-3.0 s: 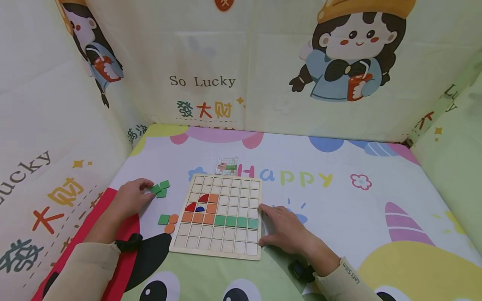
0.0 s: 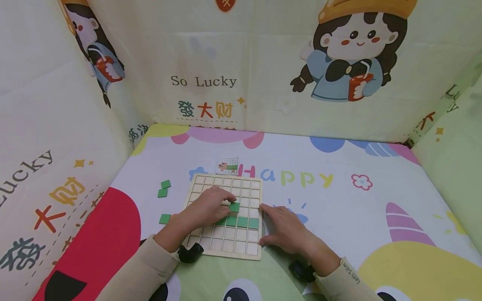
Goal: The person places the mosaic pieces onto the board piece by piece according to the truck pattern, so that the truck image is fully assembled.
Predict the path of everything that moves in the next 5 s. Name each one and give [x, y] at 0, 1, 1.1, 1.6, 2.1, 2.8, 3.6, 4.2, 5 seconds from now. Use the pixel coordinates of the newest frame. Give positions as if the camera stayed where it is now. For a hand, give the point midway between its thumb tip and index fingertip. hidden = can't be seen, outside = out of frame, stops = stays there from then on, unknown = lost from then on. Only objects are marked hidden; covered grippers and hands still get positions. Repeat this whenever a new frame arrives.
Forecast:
green square tile: [234, 207] [247, 210] [248, 210] [252, 212] stops
left hand: [232, 208] [248, 210] [248, 210] [251, 211] [253, 212] [252, 211] [253, 213] [254, 213] [249, 209]

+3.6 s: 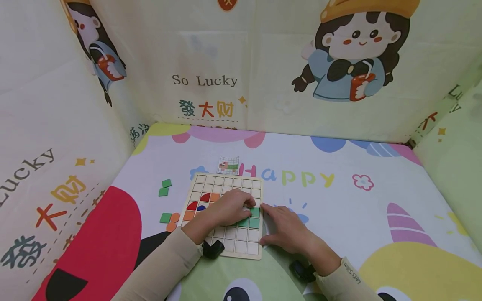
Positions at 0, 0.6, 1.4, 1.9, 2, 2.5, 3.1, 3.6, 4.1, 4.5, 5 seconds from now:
left hand: [254, 213] [254, 213] [250, 209] [226, 196] [223, 195] [196, 186] [174, 185] [164, 188] [160, 193] [160, 196] [162, 200]

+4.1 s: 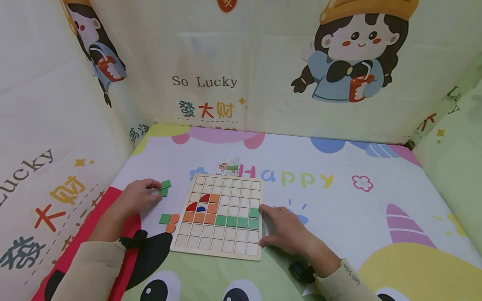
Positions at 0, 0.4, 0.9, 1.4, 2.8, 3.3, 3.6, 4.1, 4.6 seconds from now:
green square tile: [163, 192] [163, 193] [165, 196] [170, 199] [224, 206] [238, 210] [241, 212] [244, 212] [245, 212]
left hand: [159, 194] [159, 197] [161, 201] [165, 205] [223, 210] [239, 213] [242, 213] stops

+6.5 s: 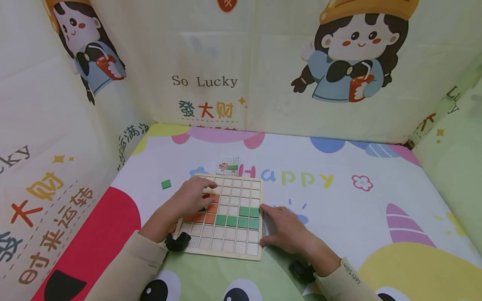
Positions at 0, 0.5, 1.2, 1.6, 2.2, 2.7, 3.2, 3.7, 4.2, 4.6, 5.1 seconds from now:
green square tile: [166, 184] [166, 184] [166, 184] [166, 184] [164, 184] [165, 187] [166, 186] [173, 183] [185, 182] [198, 189] [212, 197]
left hand: [215, 195] [199, 189] [176, 185] [166, 185] [164, 188] [163, 190] [164, 189] [170, 186] [181, 186] [196, 193] [210, 202]

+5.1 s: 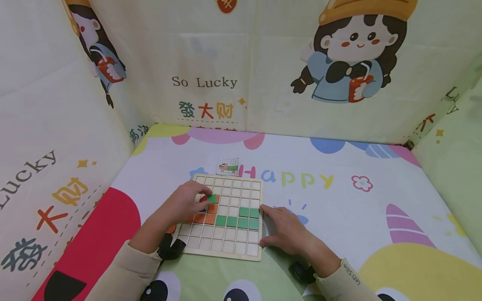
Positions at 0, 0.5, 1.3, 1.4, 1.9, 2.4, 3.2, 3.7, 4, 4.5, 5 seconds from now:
green square tile: [212, 199] [223, 205] [230, 208] [231, 209] [231, 210] stops
left hand: [210, 203] [221, 208] [230, 210] stops

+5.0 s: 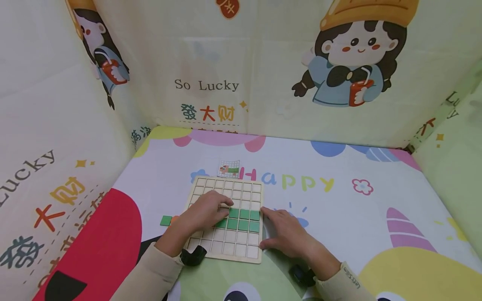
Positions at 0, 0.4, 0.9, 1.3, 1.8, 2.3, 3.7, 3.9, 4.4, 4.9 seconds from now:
green square tile: [166, 221] [166, 221] [166, 221] [166, 221] [167, 220] [166, 218] [196, 208] [201, 208] [212, 208] [219, 209]
left hand: [230, 211] [218, 204] [193, 208] [175, 211] [166, 224] [164, 224] [194, 213] [199, 212] [210, 210] [218, 212]

